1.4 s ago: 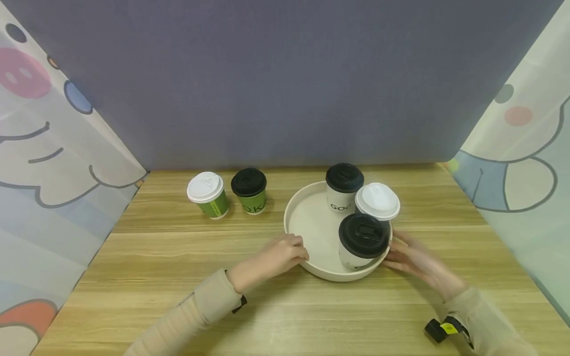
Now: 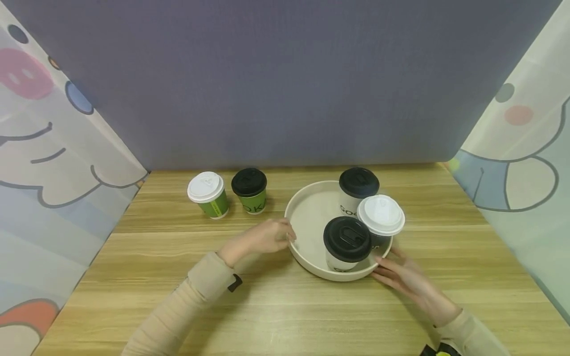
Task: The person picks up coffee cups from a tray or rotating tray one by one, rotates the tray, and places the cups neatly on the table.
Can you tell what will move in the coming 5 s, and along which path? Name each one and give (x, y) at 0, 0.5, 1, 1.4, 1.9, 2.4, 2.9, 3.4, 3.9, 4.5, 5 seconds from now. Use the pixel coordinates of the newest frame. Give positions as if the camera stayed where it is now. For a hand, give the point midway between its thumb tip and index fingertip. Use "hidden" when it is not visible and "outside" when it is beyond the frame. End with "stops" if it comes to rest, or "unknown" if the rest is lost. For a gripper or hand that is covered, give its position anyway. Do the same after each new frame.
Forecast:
white coffee cup with black lid: (346, 244) (346, 245) (346, 245) (347, 245) (347, 245) (349, 245) (345, 242) (333, 236) (315, 230) (285, 215) (258, 215)
left hand: (292, 245) (315, 232) (342, 235) (357, 244) (365, 251) (365, 253) (360, 250) (346, 242) (326, 234) (298, 219) (267, 215)

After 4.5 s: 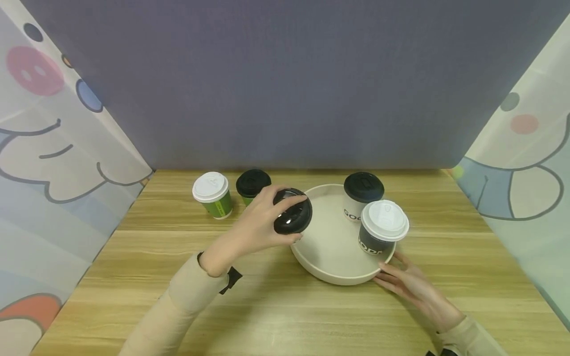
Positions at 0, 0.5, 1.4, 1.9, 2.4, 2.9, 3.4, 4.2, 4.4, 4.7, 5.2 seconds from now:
white coffee cup with black lid: (291, 217) (264, 215) (226, 218) (212, 223) (207, 225) (207, 226) stops
left hand: (303, 220) (272, 215) (229, 217) (214, 220) (208, 221) (207, 223) (206, 223) (213, 215) (227, 213) (259, 222) (300, 248)

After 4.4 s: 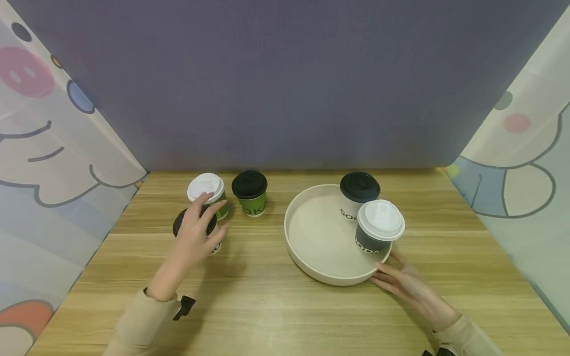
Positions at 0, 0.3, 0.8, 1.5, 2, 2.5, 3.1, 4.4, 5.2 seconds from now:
dark coffee cup with white lid: (379, 227) (379, 227) (379, 227) (379, 227) (379, 227) (379, 228) (377, 233) (369, 245) (362, 249)
white coffee cup with black lid: (359, 196) (359, 196) (359, 196) (359, 196) (359, 196) (360, 196) (364, 198) (374, 207) (379, 214)
left hand: (222, 215) (254, 224) (297, 249) (325, 276) (326, 281) (322, 279) (312, 274) (293, 256) (288, 245)
right hand: (388, 261) (387, 261) (387, 261) (387, 261) (388, 261) (394, 253) (393, 234) (391, 249) (387, 260)

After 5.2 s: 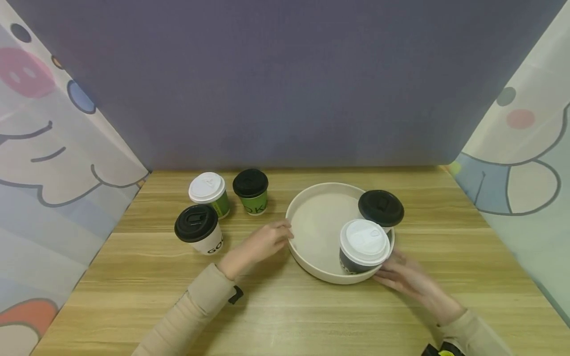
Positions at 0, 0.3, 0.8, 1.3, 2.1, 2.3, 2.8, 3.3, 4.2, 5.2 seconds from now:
dark coffee cup with white lid: (363, 247) (363, 247) (363, 247) (363, 247) (364, 248) (363, 248) (365, 248) (365, 248) (344, 234) (296, 210)
left hand: (289, 243) (292, 239) (318, 230) (345, 231) (378, 248) (383, 252) (382, 258) (382, 258) (357, 241) (306, 213)

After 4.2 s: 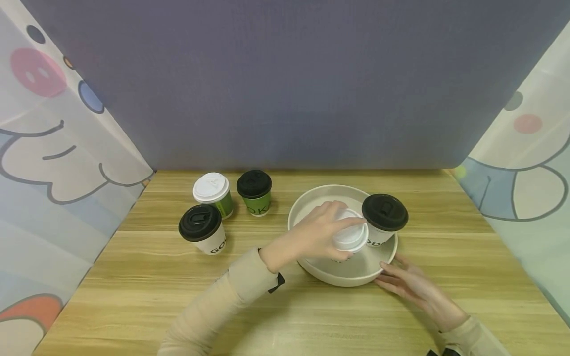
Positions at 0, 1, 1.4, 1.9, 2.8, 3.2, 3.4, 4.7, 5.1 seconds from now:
dark coffee cup with white lid: (346, 236) (299, 211) (282, 209) (264, 213) (254, 224) (253, 224) (251, 224) stops
left hand: (359, 243) (309, 214) (290, 211) (270, 214) (260, 222) (258, 222) (257, 222) (275, 223) (297, 238)

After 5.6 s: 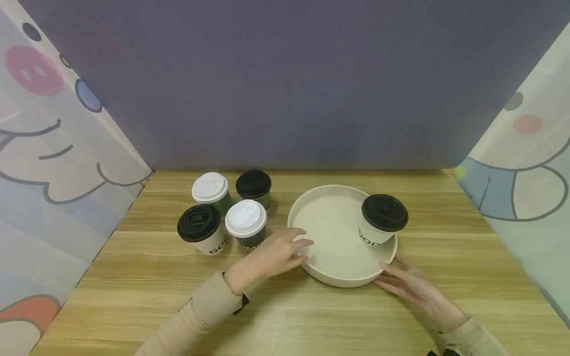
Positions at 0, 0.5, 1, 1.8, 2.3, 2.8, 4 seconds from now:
white coffee cup with black lid: (383, 220) (383, 220) (383, 220) (383, 222) (384, 228) (382, 232) (379, 238)
left hand: (310, 255) (320, 271) (320, 280) (316, 276) (306, 269) (300, 262) (317, 276)
right hand: (392, 262) (391, 262) (392, 262) (395, 256) (398, 245) (400, 246) (395, 252)

